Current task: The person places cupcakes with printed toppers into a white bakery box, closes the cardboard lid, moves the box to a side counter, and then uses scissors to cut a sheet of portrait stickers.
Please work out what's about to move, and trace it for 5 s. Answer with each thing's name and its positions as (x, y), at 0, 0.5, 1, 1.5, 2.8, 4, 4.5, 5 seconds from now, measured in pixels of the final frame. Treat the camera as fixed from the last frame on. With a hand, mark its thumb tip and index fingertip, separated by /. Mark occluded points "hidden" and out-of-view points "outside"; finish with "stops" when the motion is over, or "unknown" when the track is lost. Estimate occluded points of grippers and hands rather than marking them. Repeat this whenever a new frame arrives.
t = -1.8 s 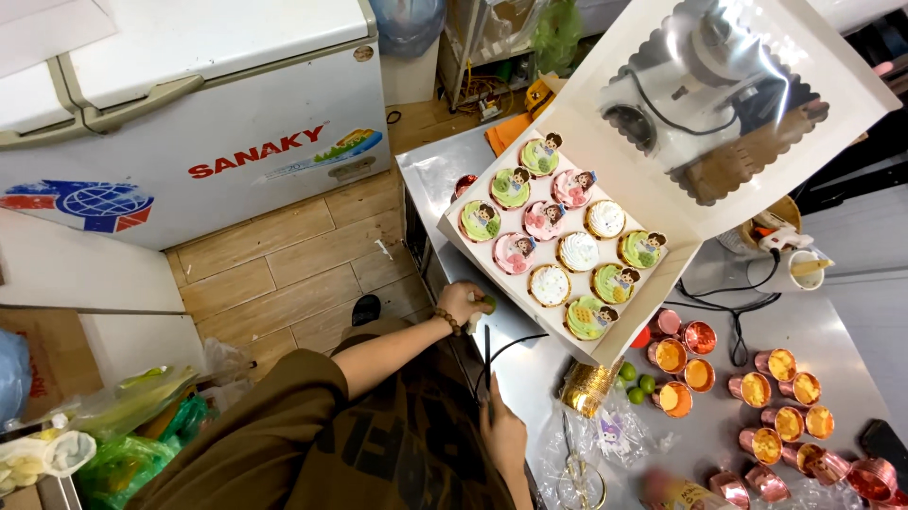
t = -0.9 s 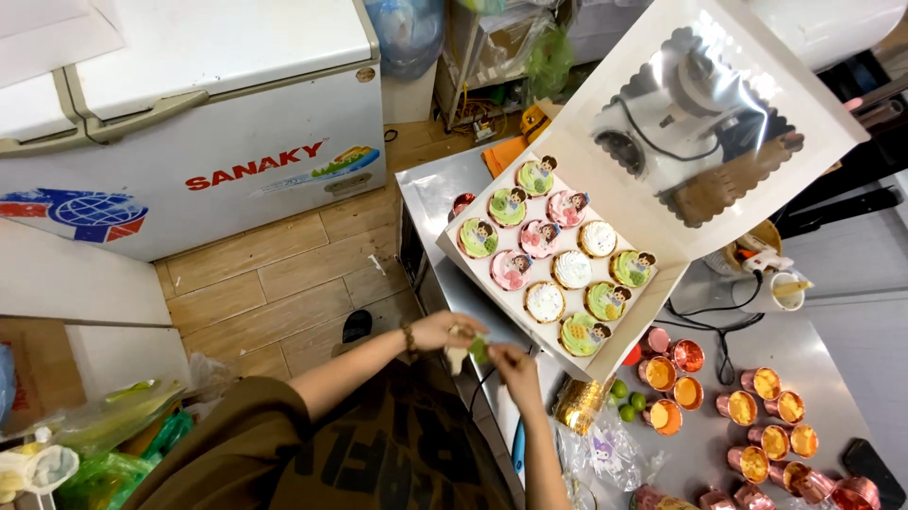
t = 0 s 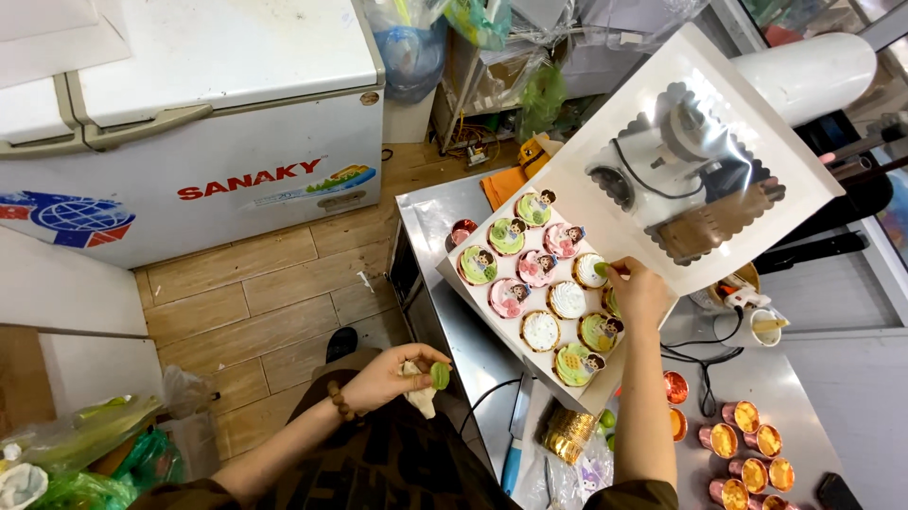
crumpled paper tissue: (420, 394) (426, 395) (466, 377) (457, 375) (477, 379) (486, 391) (499, 380) (484, 383)
green grape half: (602, 269) (597, 277) (609, 253) stops
green grape half: (440, 375) (445, 375) (488, 353) (594, 253) (611, 248) stops
green grape: hidden hidden hidden hidden (491, 410) hidden hidden (499, 388)
left hand: (434, 381)/(448, 364) (441, 382)/(457, 356) (480, 361)/(480, 337) (467, 356)/(469, 339) (477, 383)/(494, 374) (496, 397)/(497, 373) (497, 382)/(498, 378) (505, 407)/(513, 375)
right hand: (608, 268)/(616, 267) (595, 280)/(609, 272) (493, 361)/(493, 347) (601, 252)/(607, 244) (522, 396)/(490, 389) (504, 386)/(486, 364) (521, 370)/(490, 352) (512, 369)/(500, 361)

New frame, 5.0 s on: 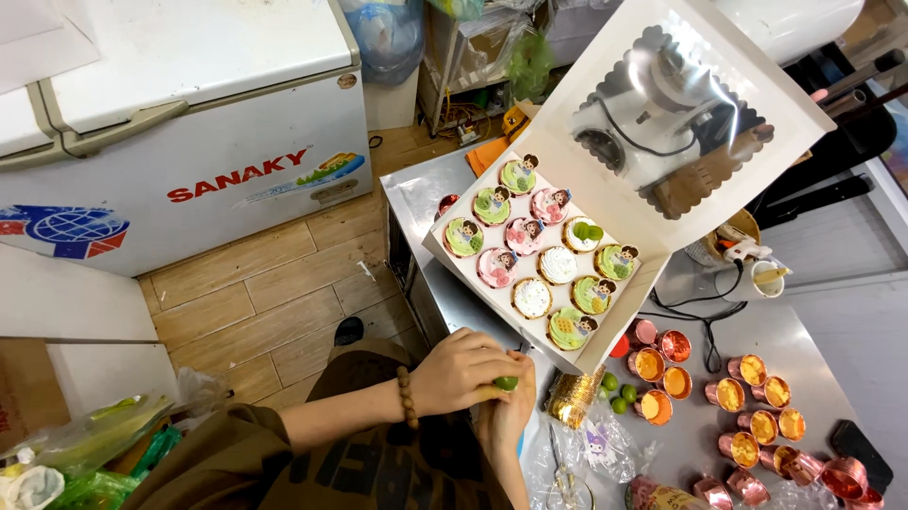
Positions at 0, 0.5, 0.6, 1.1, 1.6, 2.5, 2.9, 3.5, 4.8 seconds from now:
blue-handled knife: (521, 439) (520, 414) (520, 410) (520, 395) (480, 328) (483, 320) (482, 315) (481, 322) (537, 372)
crumpled paper tissue: (487, 377) (473, 379) (475, 375) hidden hidden hidden hidden hidden (458, 303)
green grape: (505, 382) (496, 384) (495, 380) (473, 316) (473, 305) (477, 303) (476, 306) (476, 304) (469, 301)
left hand: (508, 402)/(517, 370) (497, 401)/(496, 374) (494, 400)/(501, 372) (476, 328)/(480, 312) (475, 313)/(474, 298) (479, 312)/(475, 299) (478, 312)/(473, 301) (477, 310)/(472, 300) (468, 316)/(476, 293)
right hand: (521, 364)/(509, 355) (514, 369)/(498, 356) (502, 373)/(498, 360) (509, 405)/(534, 381) (476, 359)/(489, 329) (480, 349)/(492, 318) (477, 335)/(491, 305) (474, 348)/(489, 319) (524, 386)/(546, 366)

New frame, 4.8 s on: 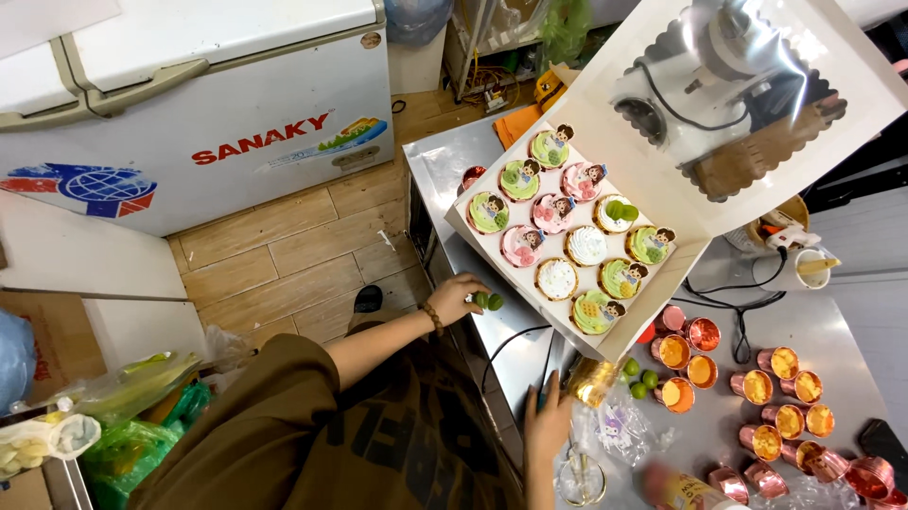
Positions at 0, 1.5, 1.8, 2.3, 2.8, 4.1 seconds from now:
blue-handled knife: (548, 375) (543, 404) stops
crumpled paper tissue: (471, 300) hidden hidden hidden hidden (455, 338)
green grape: (482, 299) (594, 267) (595, 267) (598, 266) (601, 265) (573, 243)
green grape half: (494, 302) (635, 285) (612, 264) (612, 264) (615, 267) (585, 248)
left hand: (481, 313)/(490, 291) (594, 256)/(595, 258) (601, 253)/(601, 254) (600, 255)/(601, 255) (597, 259)/(600, 255) (459, 329)/(452, 340)
right hand: (533, 388)/(556, 370) (630, 289)/(644, 288) (616, 265)/(623, 261) (614, 266)/(619, 259) (620, 271)/(630, 263) (618, 419)/(609, 413)

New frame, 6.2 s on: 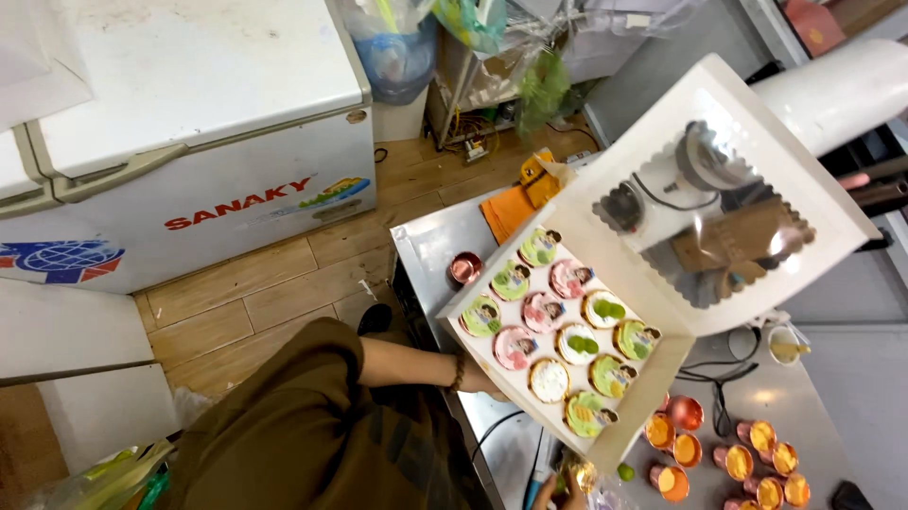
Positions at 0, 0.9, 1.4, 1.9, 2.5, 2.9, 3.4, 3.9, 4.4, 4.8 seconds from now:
blue-handled knife: (539, 472) (539, 472) (539, 472) (539, 472) (539, 472) (539, 472) (539, 472) (539, 472) (539, 472) (518, 410)
crumpled paper tissue: hidden (461, 376) (444, 375) (469, 394) (457, 397) (458, 391) (454, 391) (439, 401) (432, 391) (419, 338)
white bakery box of cupcakes: (633, 275) (578, 287) (567, 277) (569, 288) stops
green grape: hidden (474, 393) (497, 394) (485, 385) (482, 390) (481, 392) (479, 396) (469, 398) (457, 369) (433, 317)
left hand: (481, 408)/(492, 397) (443, 370)/(461, 334) (450, 351)/(439, 352) (457, 363)/(476, 367) (469, 375)/(473, 376) (463, 378)/(472, 370) (465, 384)/(474, 372) (465, 376)/(476, 370) (459, 376)/(462, 363) (440, 326)/(432, 311)

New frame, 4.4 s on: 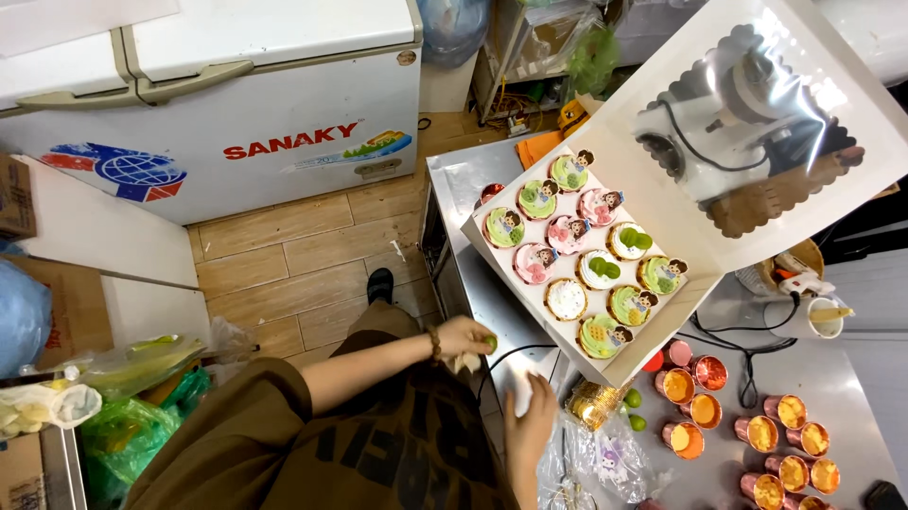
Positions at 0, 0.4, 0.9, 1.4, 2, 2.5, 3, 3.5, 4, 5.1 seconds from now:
blue-handled knife: (559, 385) (545, 390) (487, 317) (485, 317) (476, 300) (472, 328) (538, 381) (520, 411) stops
crumpled paper tissue: (464, 361) (455, 310) (468, 311) (468, 313) (463, 317) (462, 314) (459, 314) (457, 323) (457, 328) (424, 373)
green grape: (490, 343) (470, 292) (480, 293) (479, 294) (472, 299) (471, 298) (480, 296) (477, 296) (475, 302) (565, 301)
green grape half: hidden hidden hidden hidden hidden hidden (478, 301) (474, 298) (470, 304) (466, 357)
left hand: (492, 348)/(494, 338) (477, 301)/(469, 287) (485, 297)/(471, 289) (486, 300)/(472, 291) (477, 301)/(462, 296) (478, 301)/(463, 296) (474, 297)/(468, 291) (479, 308)/(471, 294) (475, 310)/(477, 298) (456, 358)/(476, 346)
right hand: (509, 390)/(530, 374) (532, 407)/(558, 384) (486, 347)/(498, 319) (484, 351)/(496, 322) (475, 339)/(485, 301) (474, 369)/(486, 333) (522, 408)/(547, 382) (490, 312)/(500, 294) (479, 312)/(483, 302) (574, 309)/(582, 301)

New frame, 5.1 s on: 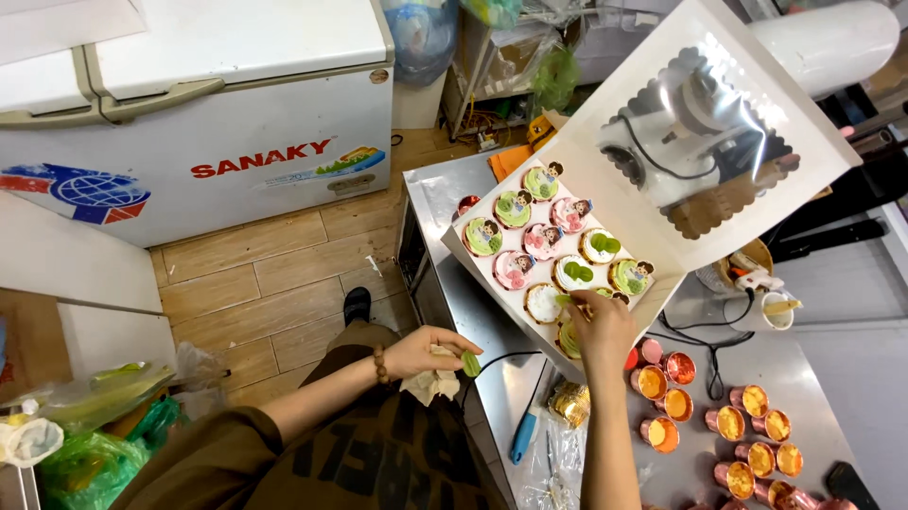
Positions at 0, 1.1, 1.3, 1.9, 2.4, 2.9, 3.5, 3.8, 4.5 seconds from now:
crumpled paper tissue: (430, 382) (448, 381) (460, 385) (438, 369) stops
green grape half: (470, 363) (491, 376) (525, 355) (559, 307) stops
left hand: (460, 365)/(478, 350) (483, 373)/(490, 343) (496, 361)/(496, 345) (470, 334)/(470, 336) stops
right hand: (570, 306)/(578, 297) (495, 380)/(496, 362) (526, 363)/(527, 349) (557, 308)/(562, 302) (570, 303)/(577, 298) (572, 309)/(572, 297) (570, 303)/(574, 296) (556, 310)/(557, 298) (584, 304)/(583, 296)

